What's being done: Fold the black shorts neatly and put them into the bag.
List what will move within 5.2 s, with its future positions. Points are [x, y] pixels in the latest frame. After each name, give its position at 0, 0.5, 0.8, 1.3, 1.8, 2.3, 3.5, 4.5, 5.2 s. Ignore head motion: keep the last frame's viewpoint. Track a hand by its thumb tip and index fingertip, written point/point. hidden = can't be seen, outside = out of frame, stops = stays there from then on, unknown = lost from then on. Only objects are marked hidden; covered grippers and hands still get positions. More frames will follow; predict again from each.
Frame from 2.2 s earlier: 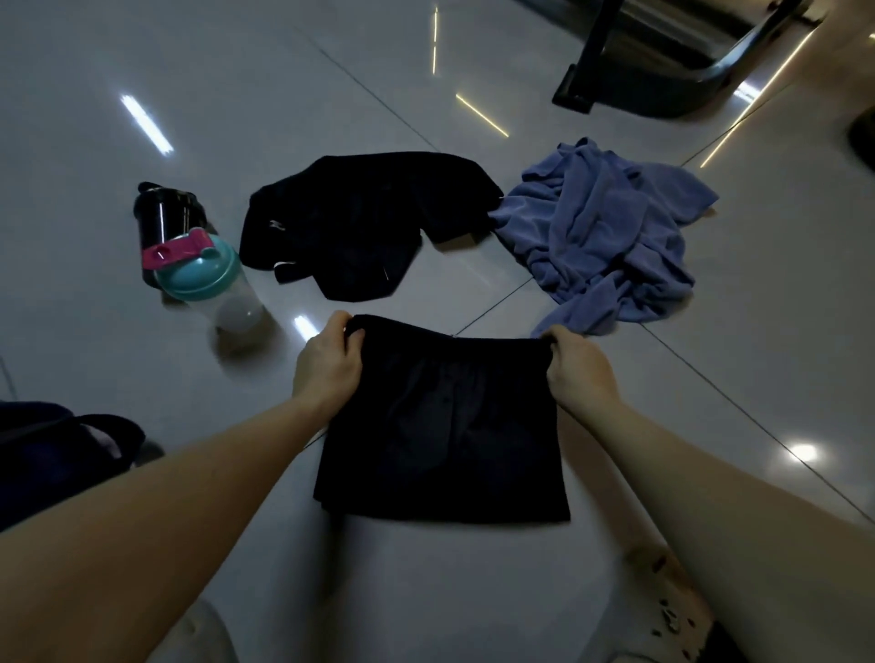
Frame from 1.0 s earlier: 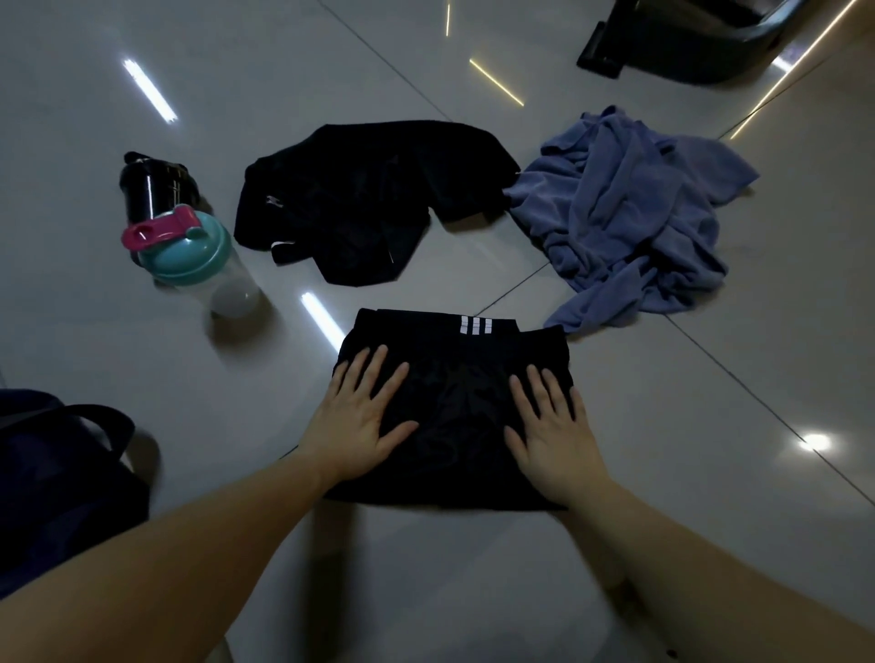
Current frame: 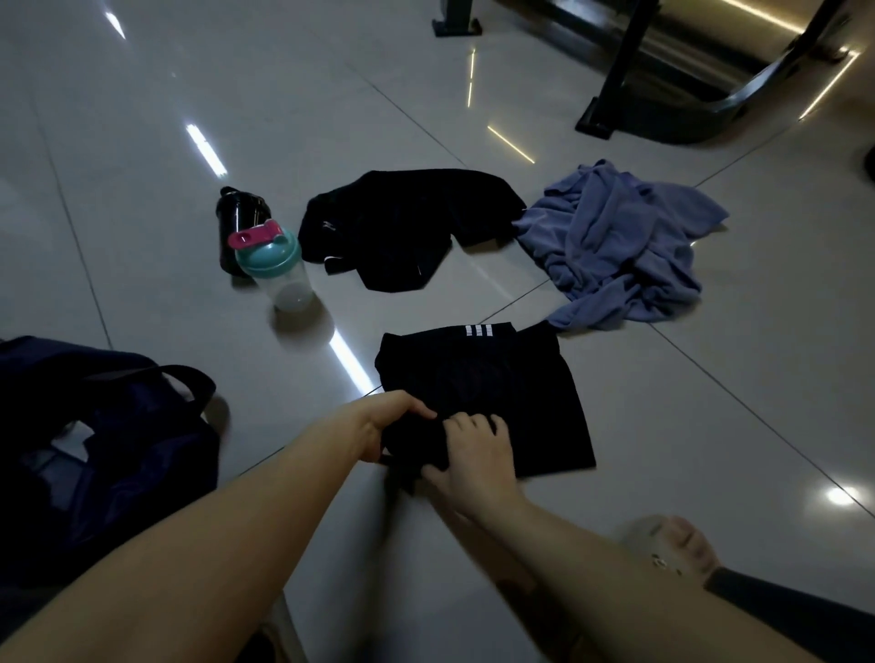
black shorts with white stripes: [481, 402] [476, 418] [469, 411] [510, 411] [516, 417] [508, 414] [501, 397] [498, 413] [497, 408]
left hand: [436, 421]/[429, 426] [398, 389]/[394, 390] [402, 352]/[399, 352] [519, 350]/[504, 351] [521, 403]/[514, 364] [532, 406]/[515, 360] [473, 442]/[478, 436] [460, 373]/[455, 384] [504, 417]/[499, 382]
right hand: [422, 472]/[445, 437] [470, 487]/[471, 485] [446, 466]/[462, 469] [519, 465]/[517, 460] [539, 464]/[539, 470] [570, 439]/[577, 451] [487, 471]/[491, 404] [531, 396]/[538, 420] [541, 380]/[559, 391]

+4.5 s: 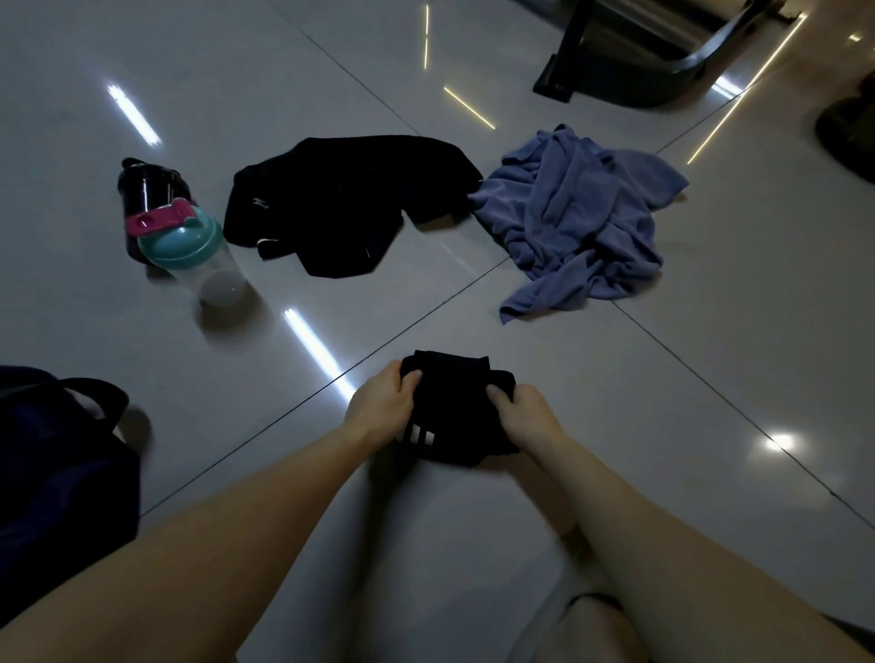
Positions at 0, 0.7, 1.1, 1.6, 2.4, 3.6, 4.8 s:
black shorts with white stripes: [457, 407] [456, 401] [452, 403] [434, 431] [289, 440] outside outside
left hand: [414, 367]/[410, 379] [464, 412]/[458, 372] [443, 400]/[442, 354] [436, 397]/[399, 395] [282, 410]/[287, 375] outside outside
right hand: [491, 387]/[499, 414] [502, 369]/[521, 379] [460, 396]/[468, 362] [447, 439]/[469, 396] [311, 453]/[294, 404] outside [29, 463]/[19, 463]

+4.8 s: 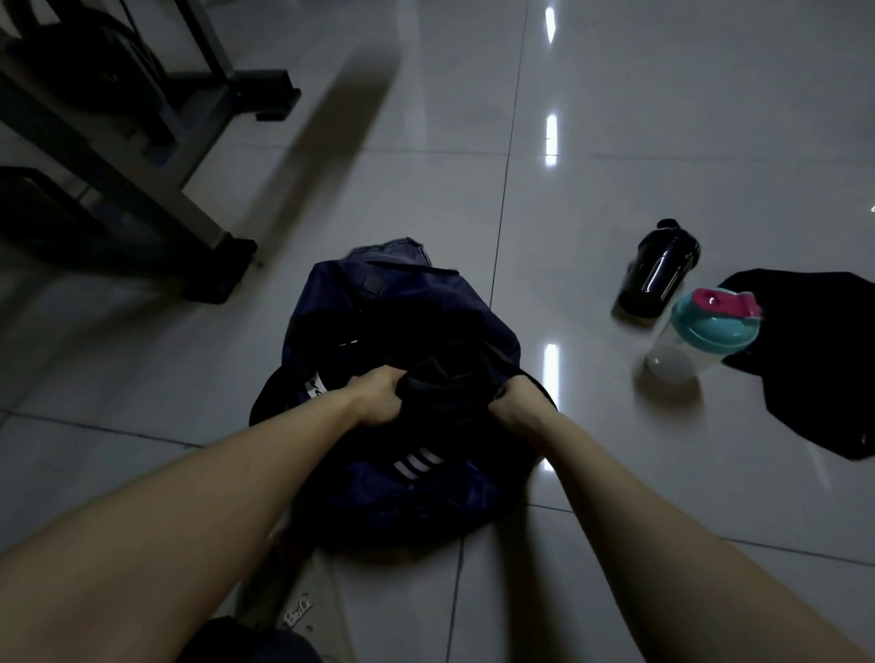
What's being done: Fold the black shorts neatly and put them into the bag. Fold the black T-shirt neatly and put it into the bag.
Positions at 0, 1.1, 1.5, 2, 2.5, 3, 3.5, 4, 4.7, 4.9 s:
black shorts with white stripes: [448, 417] [473, 421] [456, 415] [456, 427] [454, 429] [469, 425] [454, 437] [459, 424] hidden hidden
navy duffel bag: [399, 390] [425, 402] [422, 400] [422, 398] [419, 403] [421, 400] [414, 397] [424, 408] [568, 407] [568, 407]
left hand: [420, 400]/[414, 410] [475, 444]/[486, 412] [486, 410]/[479, 396] [524, 512]/[491, 430] [497, 447]/[467, 413] [533, 462]/[483, 402] [520, 475]/[472, 416] [529, 465]/[478, 407] [825, 455]/[807, 417] [786, 442]/[808, 410]
right hand: [500, 409]/[504, 410] [550, 411]/[561, 424] [545, 405]/[562, 418] [542, 422]/[554, 429] [530, 413]/[545, 430] [535, 409]/[551, 421] [499, 374]/[515, 379] [550, 386]/[564, 400] outside/[869, 448] [848, 465]/[849, 411]

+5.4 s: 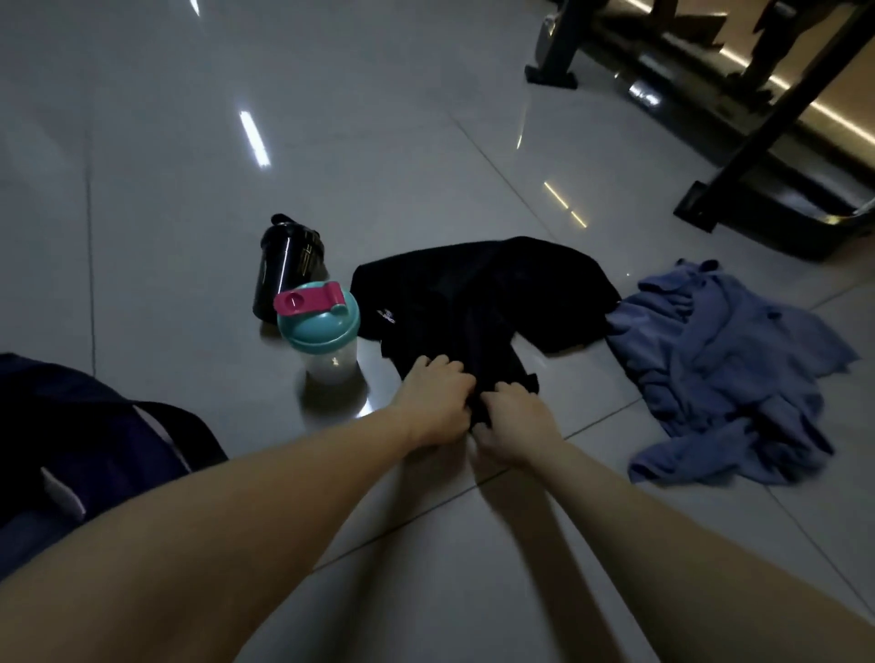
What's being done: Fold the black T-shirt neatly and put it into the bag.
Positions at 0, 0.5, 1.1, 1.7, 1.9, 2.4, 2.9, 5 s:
black T-shirt with striped sleeves: [479, 312] [537, 262] [575, 454] [693, 411] [722, 409] [708, 404] [777, 529] [506, 648]
left hand: [466, 402]/[466, 398] outside unknown
right hand: [476, 417]/[484, 415] outside unknown

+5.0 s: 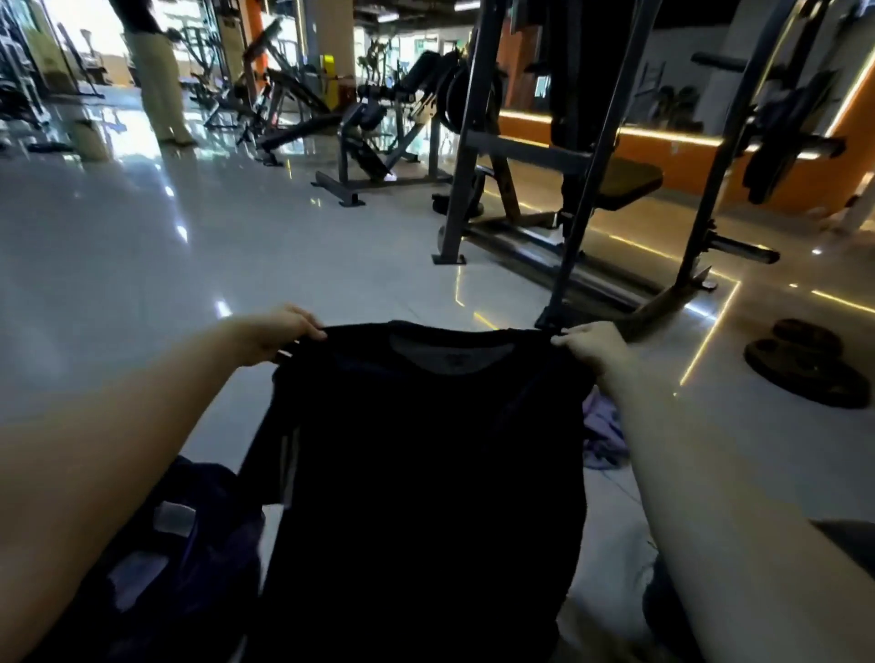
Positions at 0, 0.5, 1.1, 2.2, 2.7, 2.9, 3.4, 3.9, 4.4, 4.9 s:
black T-shirt with striped sleeves: [417, 506] [424, 533] [431, 561] [429, 560] [433, 563] [438, 549] [438, 525] [428, 518] [428, 518] [432, 530]
clear shaker bottle with teal and pink lid: [312, 413] [312, 413] [312, 413] [312, 413] [312, 413] [312, 413] [312, 413] [321, 413] [258, 420] [253, 423]
left hand: [324, 341]/[328, 338] [341, 404]/[355, 404] [381, 523]/[368, 519] [332, 657]/[326, 622] [388, 457]/[378, 448] [383, 430]/[379, 424] [396, 405]/[394, 394] [326, 424]/[323, 386] [256, 433]/[259, 390] [327, 559]/[319, 550]
right hand: [548, 342]/[555, 345] [520, 413]/[534, 422] [518, 513]/[523, 515] [558, 657]/outside [505, 458]/[505, 452] [498, 440]/[503, 424] [491, 414]/[499, 395] [417, 492]/[419, 479] [413, 512]/[421, 488] [534, 584]/[560, 567]

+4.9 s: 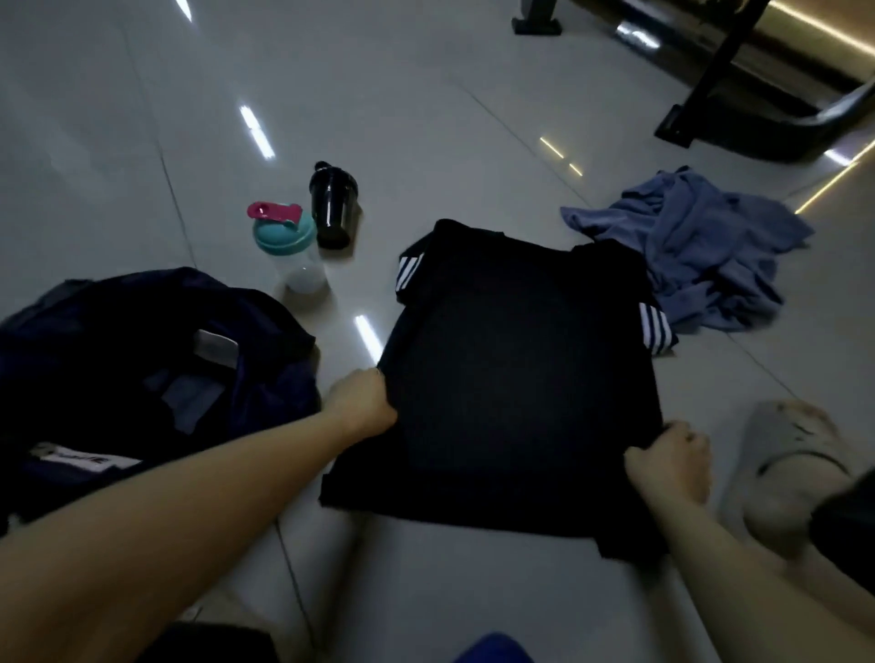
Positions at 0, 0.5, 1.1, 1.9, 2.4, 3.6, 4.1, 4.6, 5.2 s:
black T-shirt with striped sleeves: [509, 385] [514, 375] [514, 402] [499, 416] [510, 416] [528, 416] [528, 410] [528, 413] [526, 417]
left hand: [392, 409]/[382, 398] [378, 428]/[375, 428] [373, 491]/[362, 495] [336, 525]/[318, 505] [324, 535]/[303, 536] [391, 572]/[387, 559] [386, 554]/[352, 554] [353, 571]/[350, 577] [404, 368]/[387, 374]
right hand: [634, 456]/[666, 440] [637, 456]/[636, 458] [654, 537]/[638, 521] [539, 499]/[528, 454] [397, 487]/[375, 468] [426, 458]/[420, 458] [439, 494]/[442, 500] [440, 515]/[437, 542] [477, 366]/[467, 365]

